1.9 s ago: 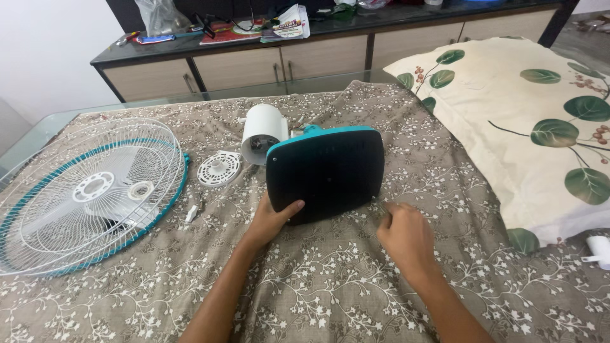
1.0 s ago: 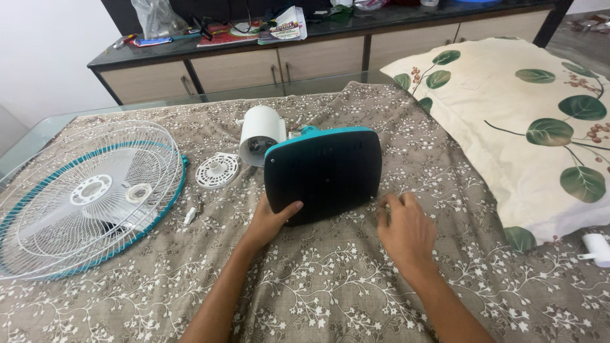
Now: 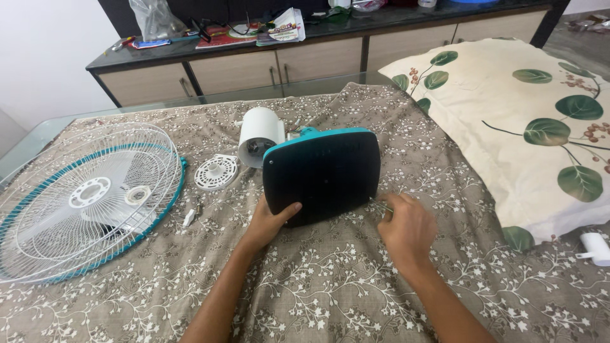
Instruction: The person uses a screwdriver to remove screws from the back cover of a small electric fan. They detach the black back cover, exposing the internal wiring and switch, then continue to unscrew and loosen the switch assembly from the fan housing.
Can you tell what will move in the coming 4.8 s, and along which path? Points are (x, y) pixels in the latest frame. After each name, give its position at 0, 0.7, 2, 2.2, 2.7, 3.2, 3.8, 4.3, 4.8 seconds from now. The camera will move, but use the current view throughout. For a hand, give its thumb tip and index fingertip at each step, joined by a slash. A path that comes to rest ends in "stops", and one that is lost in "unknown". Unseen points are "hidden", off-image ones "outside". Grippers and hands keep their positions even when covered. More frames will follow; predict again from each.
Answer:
green-handled screwdriver: (384, 208) (379, 202) (383, 202) (383, 202) (382, 202) (389, 202) (446, 171) (440, 172) (439, 173)
right hand: (391, 213)/(381, 199) (369, 199)/(376, 199) (373, 205)/(378, 202) (376, 207)/(379, 200) (371, 204)/(376, 204) (381, 201)/(385, 197) (431, 175)/(439, 174) stops

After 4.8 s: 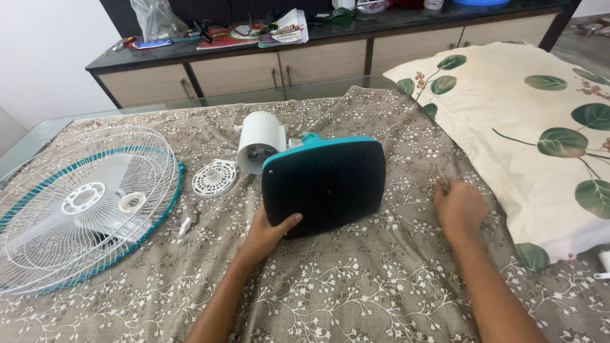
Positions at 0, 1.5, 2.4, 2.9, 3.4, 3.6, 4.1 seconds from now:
green-handled screwdriver: (445, 184) (297, 251) (294, 248) (295, 246) (293, 246) (292, 246) (306, 259)
left hand: (300, 218)/(288, 200) (275, 202)/(282, 196) (275, 200)/(278, 193) (275, 201)/(277, 195) (276, 201)/(278, 191) (274, 202)/(276, 191) (274, 202)/(279, 197)
right hand: (438, 185)/(444, 186) (300, 252)/(291, 271) (293, 250)/(281, 257) (294, 249)/(298, 259) (303, 259)/(304, 252) (294, 255)/(301, 259) (299, 250)/(290, 255)

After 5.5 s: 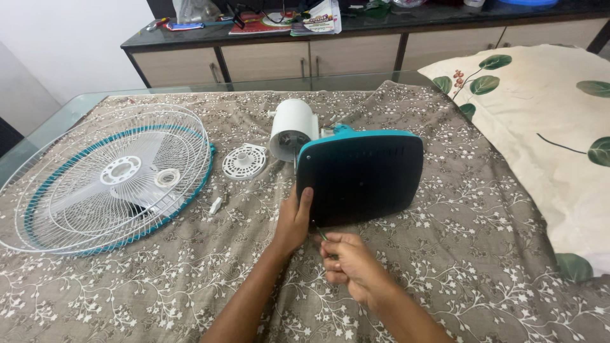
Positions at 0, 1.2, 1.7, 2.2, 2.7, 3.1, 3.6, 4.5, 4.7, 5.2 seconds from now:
green-handled screwdriver: (325, 241) (328, 257) (318, 257) (329, 253) (325, 252) stops
right hand: (322, 243)/(316, 245) (330, 252)/(314, 253) (310, 259)/(318, 246) (320, 257)/(325, 246) (318, 248)/(324, 247) (316, 251)/(322, 252) (318, 255)/(320, 252) (316, 252)/(321, 244) (317, 256)/(319, 250) (315, 250)/(320, 247)

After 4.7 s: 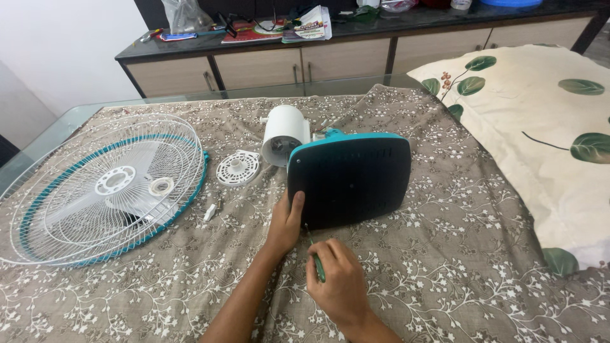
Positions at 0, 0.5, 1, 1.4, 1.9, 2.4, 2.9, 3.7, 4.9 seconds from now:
green-handled screwdriver: (317, 261) (317, 259) (316, 262) (315, 259) (317, 261) (316, 259) (317, 262) (317, 263) (311, 227)
right hand: (310, 259)/(312, 254) (308, 253)/(313, 250) (309, 263)/(309, 257) (303, 256)/(310, 250) (309, 259)/(311, 251) (303, 254)/(312, 253) (308, 259)/(310, 254) (305, 254)/(310, 250) (304, 229)/(311, 233)

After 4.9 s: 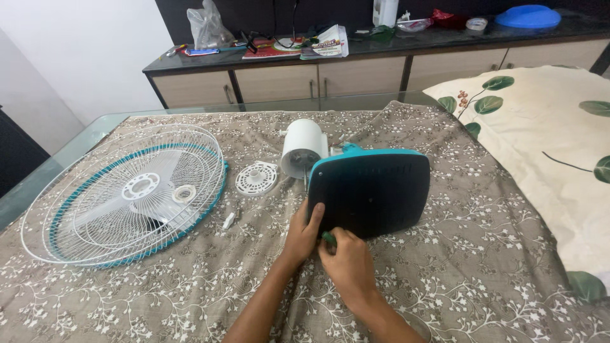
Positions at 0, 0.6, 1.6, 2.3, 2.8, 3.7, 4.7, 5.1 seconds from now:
green-handled screwdriver: (329, 238) (452, 212) (506, 209) (395, 208) (348, 193) stops
left hand: (321, 204)/(323, 195) (321, 204)/(322, 193) (316, 205)/(319, 203) (322, 201)/(316, 191) (342, 176)/(336, 148) (342, 176)/(337, 155) (352, 174)/(339, 160) (351, 173)/(339, 161)
right hand: (323, 240)/(329, 244) (436, 212)/(441, 210) (495, 202)/(503, 212) (384, 203)/(388, 197) (332, 187)/(341, 180) (330, 194)/(338, 187) (322, 198)/(329, 190) (331, 190)/(345, 193)

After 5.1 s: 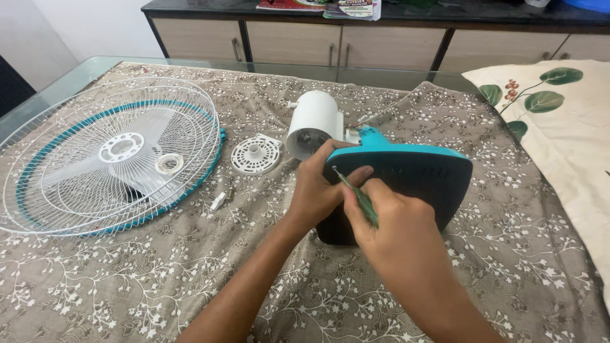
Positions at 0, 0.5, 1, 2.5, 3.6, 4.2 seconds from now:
green-handled screwdriver: (362, 201) (354, 199) (357, 199) (352, 197) (345, 205) (356, 195)
right hand: (344, 195)/(361, 199) (342, 201)/(355, 196) (347, 205)/(354, 182) (340, 198)/(359, 199) (319, 206)/(346, 185) (346, 198)/(369, 214)

